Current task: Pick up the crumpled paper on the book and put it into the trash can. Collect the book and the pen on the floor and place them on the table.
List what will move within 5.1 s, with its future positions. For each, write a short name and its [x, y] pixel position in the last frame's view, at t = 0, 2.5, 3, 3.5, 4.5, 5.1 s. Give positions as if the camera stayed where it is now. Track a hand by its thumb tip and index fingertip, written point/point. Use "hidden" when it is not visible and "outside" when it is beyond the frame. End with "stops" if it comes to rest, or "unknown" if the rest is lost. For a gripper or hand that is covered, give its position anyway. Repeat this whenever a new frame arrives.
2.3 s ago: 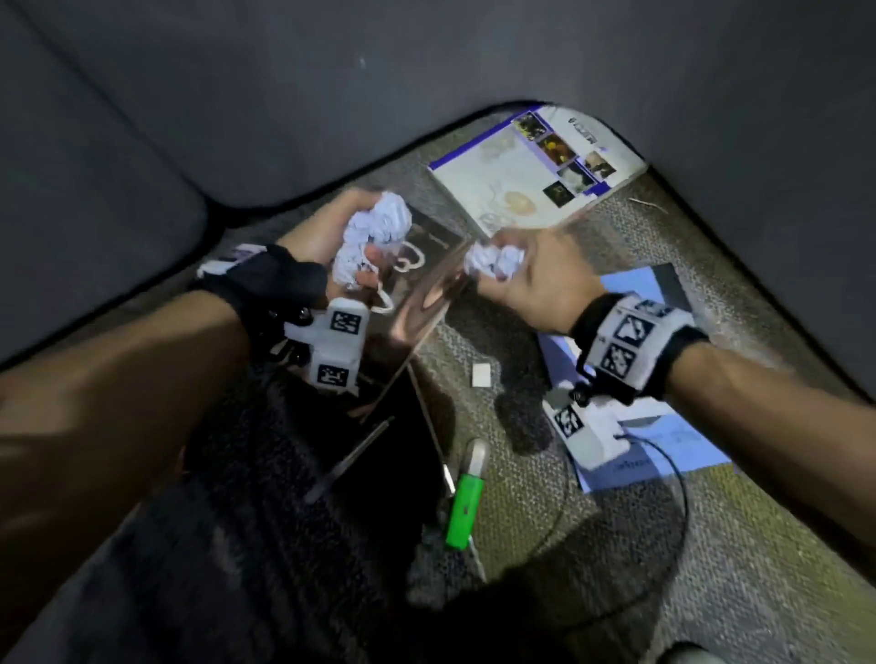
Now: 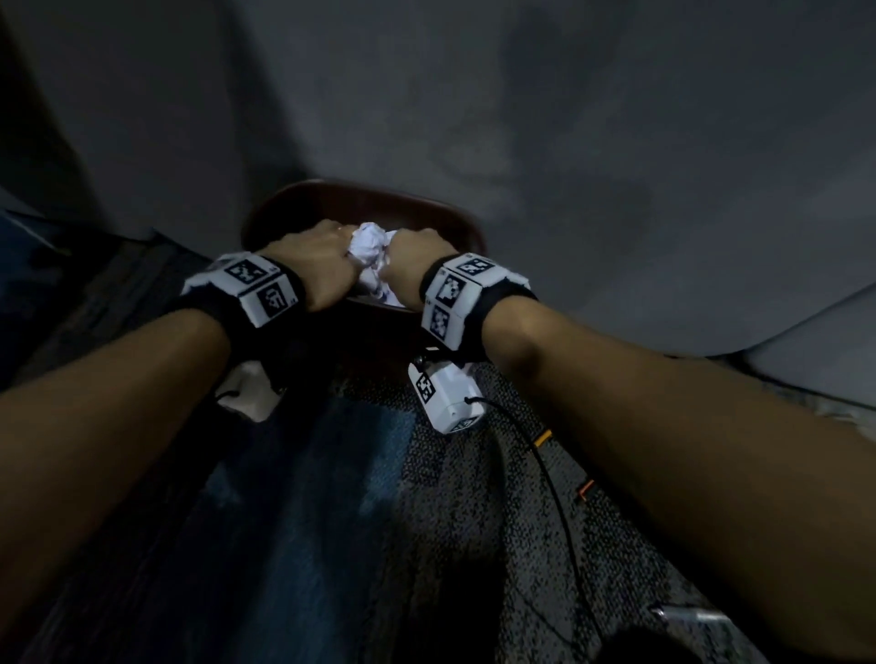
brown book with rings on the cover: hidden [825, 486] [818, 482] [799, 487] [789, 503] [798, 573]
left hand: [375, 258]/[380, 245] [796, 515]/[787, 494] [791, 472]/[747, 450] [788, 488]/[733, 480] [754, 481]/[774, 479] outside

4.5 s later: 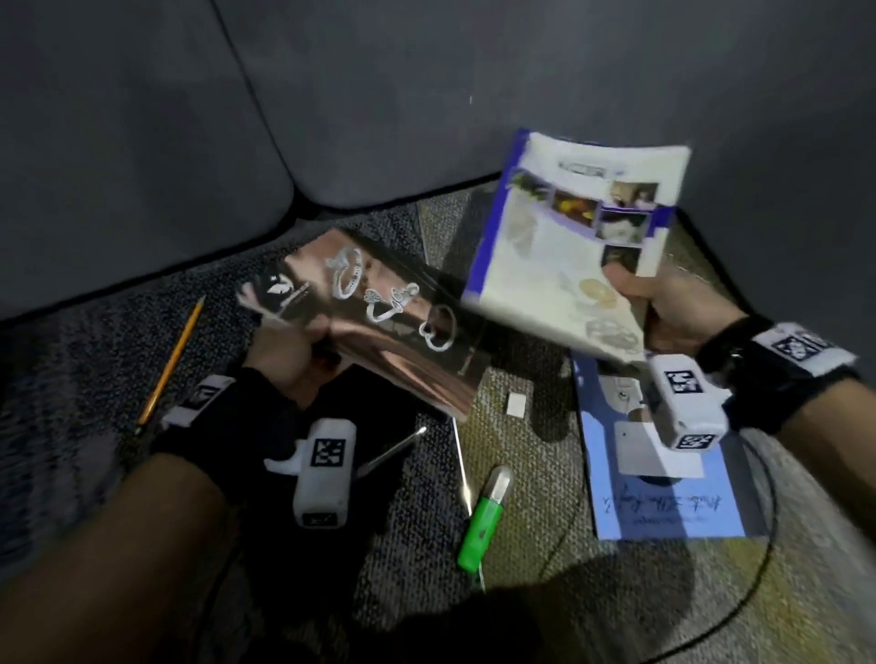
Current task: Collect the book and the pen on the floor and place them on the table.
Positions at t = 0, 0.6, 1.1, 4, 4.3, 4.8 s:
brown book with rings on the cover: [376, 318] [410, 374] [438, 422] hidden hidden hidden
white book with purple spine: [578, 240] [463, 323] [447, 316] hidden hidden hidden
blue book with a portrait: [657, 452] [657, 452] [636, 426] hidden hidden hidden
left hand: [332, 319]/[346, 305] [447, 271]/[459, 261] [420, 305]/[423, 329] unknown
right hand: [601, 274]/[583, 268] [529, 325]/[536, 287] [657, 439]/[697, 437] unknown

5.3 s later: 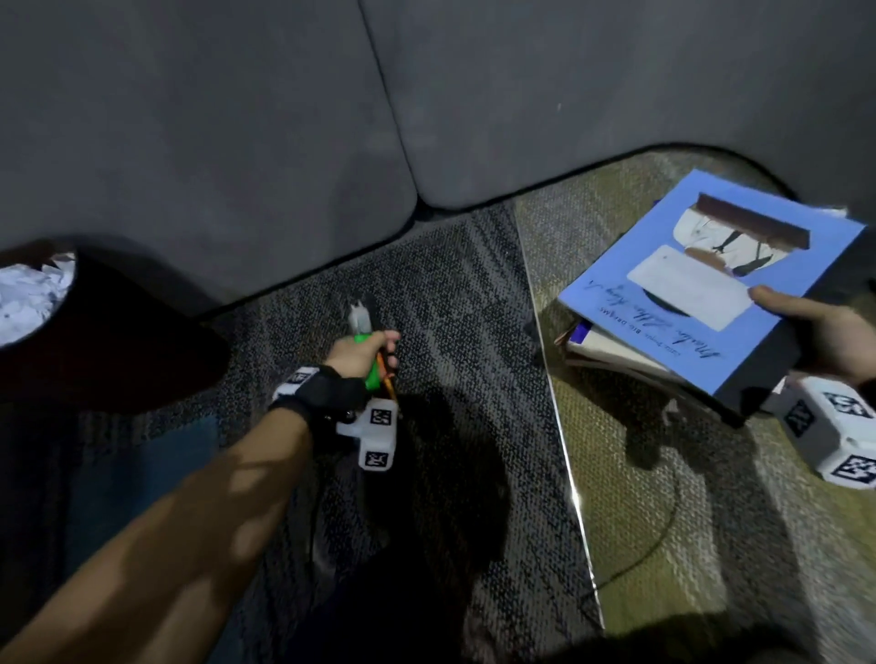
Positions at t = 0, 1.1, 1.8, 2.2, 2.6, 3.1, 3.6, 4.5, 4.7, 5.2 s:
white book with purple spine: hidden [548, 439] outside hidden hidden hidden hidden hidden hidden hidden
blue book with a portrait: hidden [632, 364] [619, 396] hidden hidden hidden hidden hidden hidden hidden
green highlighter: hidden [443, 401] outside hidden hidden hidden hidden hidden hidden hidden
orange pencil: hidden [463, 469] outside hidden hidden hidden hidden hidden hidden hidden

